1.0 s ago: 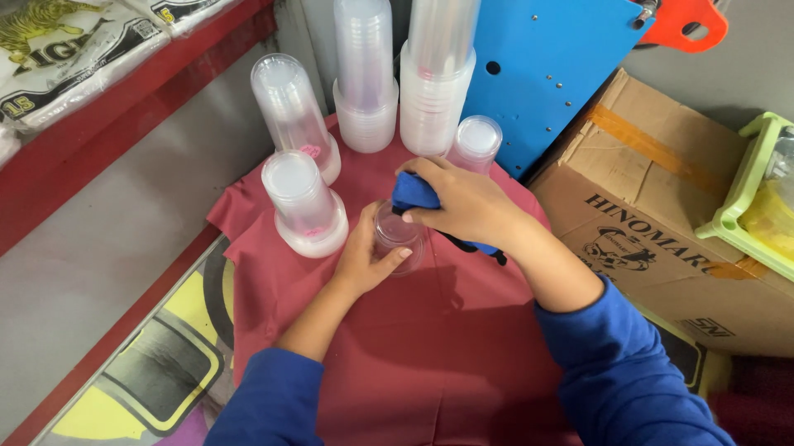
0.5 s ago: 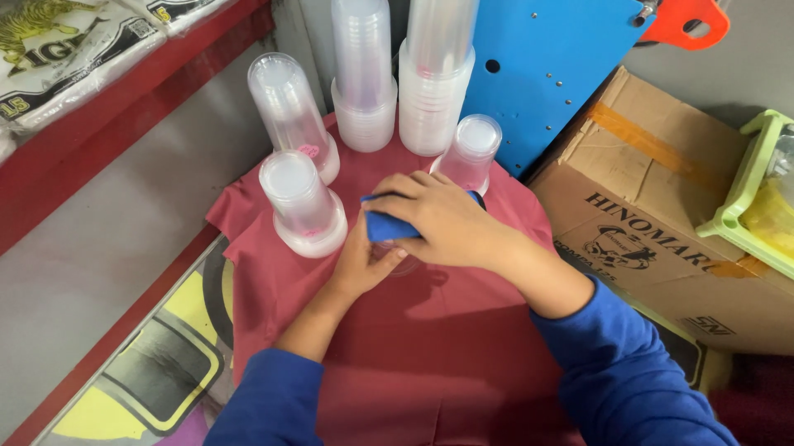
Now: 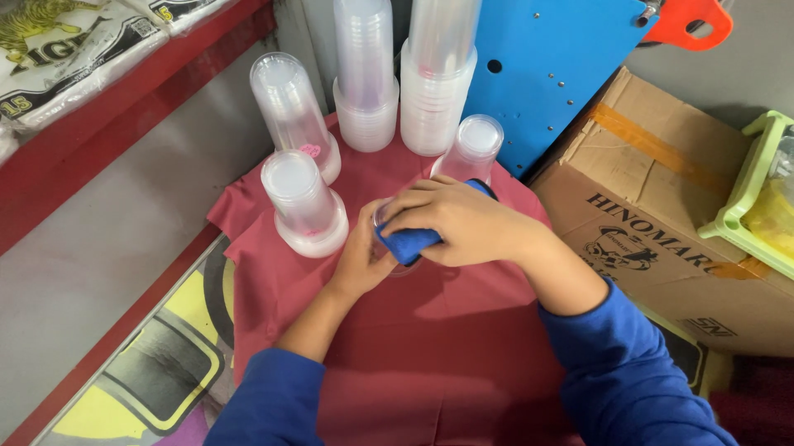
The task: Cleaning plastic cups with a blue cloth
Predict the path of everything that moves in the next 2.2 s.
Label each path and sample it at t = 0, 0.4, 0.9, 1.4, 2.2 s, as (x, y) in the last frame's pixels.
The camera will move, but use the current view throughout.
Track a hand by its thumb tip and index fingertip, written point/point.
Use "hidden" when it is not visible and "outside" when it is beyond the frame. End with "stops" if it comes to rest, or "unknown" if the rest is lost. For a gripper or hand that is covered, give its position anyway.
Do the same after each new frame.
clear plastic cup: (392, 242) (398, 248) (398, 243) (387, 170) (390, 192)
blue cloth with black trim: (417, 238) (400, 219) (418, 198) (462, 165) (456, 171)
left hand: (408, 246)/(388, 199) (409, 246)/(390, 205) (405, 230)/(388, 195) (382, 131)/(383, 120) (409, 185)/(362, 146)
right hand: (420, 249)/(389, 236) (398, 237)/(375, 202) (392, 205)/(386, 170) (445, 148)/(464, 98) (440, 164)/(465, 117)

